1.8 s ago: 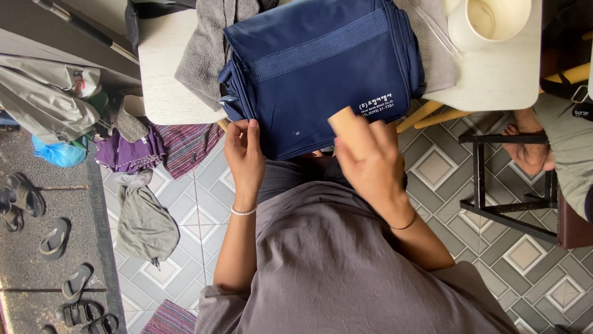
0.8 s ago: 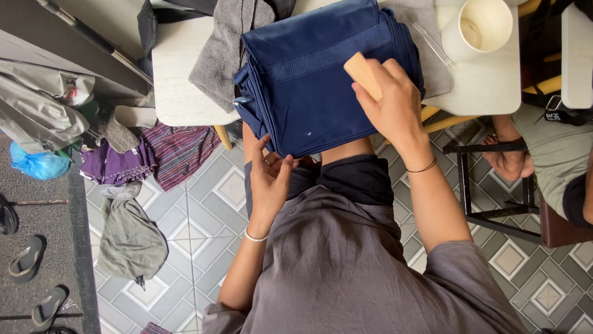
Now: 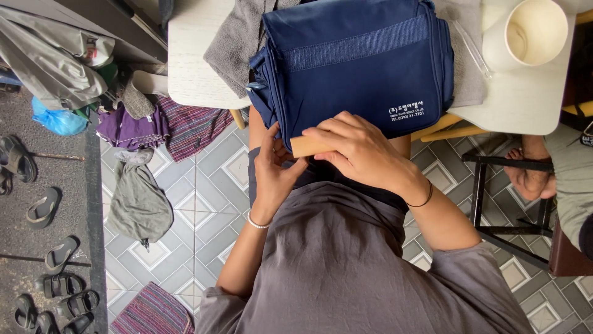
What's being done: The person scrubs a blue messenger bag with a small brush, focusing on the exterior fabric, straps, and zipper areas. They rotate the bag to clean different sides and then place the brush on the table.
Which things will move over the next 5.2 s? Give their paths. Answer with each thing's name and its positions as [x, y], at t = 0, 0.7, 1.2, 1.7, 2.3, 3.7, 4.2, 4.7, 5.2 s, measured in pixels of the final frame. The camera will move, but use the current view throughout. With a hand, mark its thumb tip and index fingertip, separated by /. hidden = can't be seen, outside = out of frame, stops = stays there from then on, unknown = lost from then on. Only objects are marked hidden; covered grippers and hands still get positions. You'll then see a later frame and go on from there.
small wooden brush: [315, 144] [290, 101] [299, 58] [323, 85] [342, 43] [419, 63] [376, 54] [377, 35] [391, 13]
left hand: [305, 156]/[277, 123] [310, 156]/[282, 123] [301, 142]/[283, 128] [290, 137]/[280, 124] [292, 136]/[279, 121] [320, 69]/[304, 31] [321, 69]/[303, 30] stops
right hand: [311, 152]/[313, 138] [297, 112]/[285, 97] [305, 69]/[302, 55] [324, 99]/[331, 87] [337, 44]/[353, 54] [410, 73]/[427, 56] [372, 65]/[380, 43] [367, 46]/[380, 14] [381, 24]/outside

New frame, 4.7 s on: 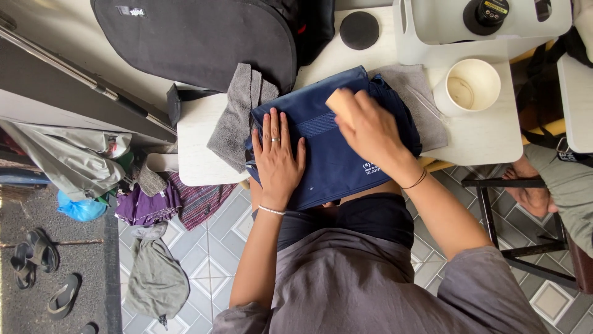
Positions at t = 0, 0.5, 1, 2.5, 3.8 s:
small wooden brush: [344, 109] [351, 92] [345, 91] [343, 100] [337, 111]
right hand: [338, 118]/[342, 94] [345, 101]/[344, 72] [343, 98]/[339, 70] [341, 106]/[336, 78] [332, 116]/[329, 91]

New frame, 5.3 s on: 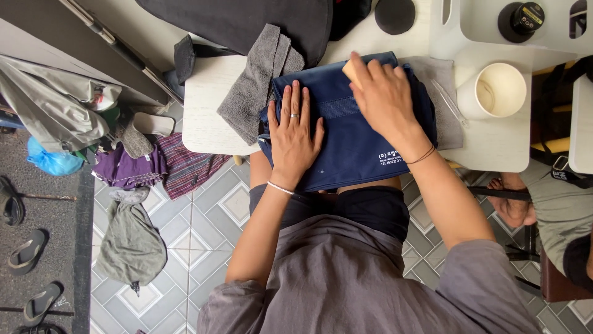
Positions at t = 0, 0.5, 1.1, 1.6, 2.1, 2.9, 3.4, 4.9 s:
small wooden brush: [358, 79] [357, 92] [341, 71] [300, 87] [313, 100] [346, 94] [347, 85] [320, 77]
left hand: [321, 118]/[305, 87] [324, 117]/[308, 86] [305, 116]/[299, 103] [295, 114]/[274, 93] [295, 113]/[275, 88] [297, 114]/[289, 88] [296, 115]/[285, 89] [297, 113]/[277, 87]
right hand: [351, 83]/[355, 53] [351, 97]/[353, 70] [336, 78]/[341, 48] [297, 96]/[287, 66] [308, 110]/[299, 78] [342, 102]/[339, 72] [343, 90]/[344, 60] [317, 83]/[316, 53]

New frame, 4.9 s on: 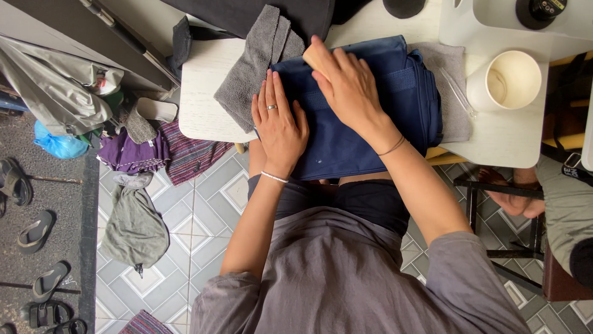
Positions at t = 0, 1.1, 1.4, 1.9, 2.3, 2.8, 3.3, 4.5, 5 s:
small wooden brush: [320, 64] [309, 94] [328, 73] [353, 72] [376, 56] [339, 68] [308, 68] [393, 146] [445, 104]
left hand: [295, 102]/[275, 75] [293, 109]/[276, 74] [295, 108]/[276, 75] [296, 110]/[275, 76] [295, 109]/[276, 76] [294, 108]/[275, 75] [292, 111]/[268, 80] [290, 110]/[274, 74] [377, 117]/[370, 80]
right hand: [316, 71]/[315, 38] [303, 106]/[294, 73] [326, 83]/[324, 50] [347, 79]/[350, 48] [367, 64]/[380, 28] [334, 76]/[340, 41] [303, 78]/[300, 44] [384, 157]/[382, 126] [435, 108]/[456, 80]

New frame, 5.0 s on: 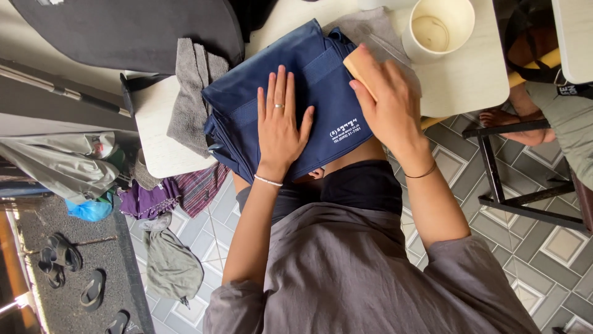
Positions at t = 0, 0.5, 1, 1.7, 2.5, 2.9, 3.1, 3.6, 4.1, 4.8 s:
small wooden brush: [363, 74] [353, 66] [350, 68] [324, 76] [296, 76] [283, 92] [289, 74] [290, 93] [284, 92] [279, 89]
left hand: [312, 107]/[291, 75] [319, 109]/[294, 72] [318, 110]/[294, 73] [306, 111]/[265, 76] [264, 114]/[255, 81] stops
right hand: [356, 80]/[361, 47] [345, 74]/[352, 40] [340, 77]/[350, 44] [318, 85]/[321, 53] [297, 87]/[291, 56] [282, 102]/[271, 75] [286, 82]/[281, 49] [286, 107]/[281, 82] [289, 100]/[276, 88] [283, 94]/[289, 91]

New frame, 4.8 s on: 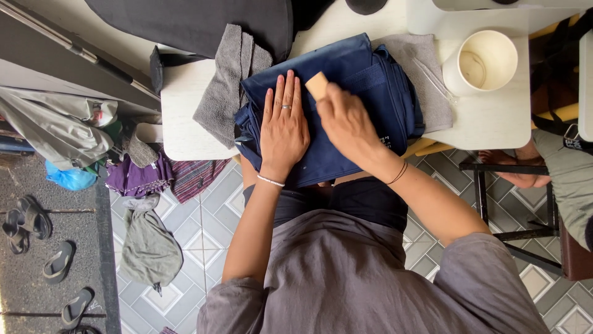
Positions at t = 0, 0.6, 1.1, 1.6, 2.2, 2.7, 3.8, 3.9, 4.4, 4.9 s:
small wooden brush: [323, 93] [342, 61] [308, 85] [290, 102] [313, 64] [346, 61] [426, 161] [395, 169] [390, 156] [393, 146]
left hand: [300, 113]/[298, 78] [278, 109]/[269, 80] [279, 109]/[265, 80] [278, 107]/[265, 80] [268, 109]/[258, 83] [270, 114]/[263, 79] [343, 193]/[326, 147] [331, 180]/[332, 150] [328, 179]/[326, 150] [323, 175]/[324, 149]
right hand: [326, 98]/[333, 97] [341, 77]/[342, 77] [315, 101]/[310, 98] [299, 119]/[285, 108] [319, 81]/[310, 58] [351, 78]/[343, 55] [416, 170]/[442, 147] [385, 180]/[399, 159] [384, 167]/[384, 147] [389, 159]/[389, 139]

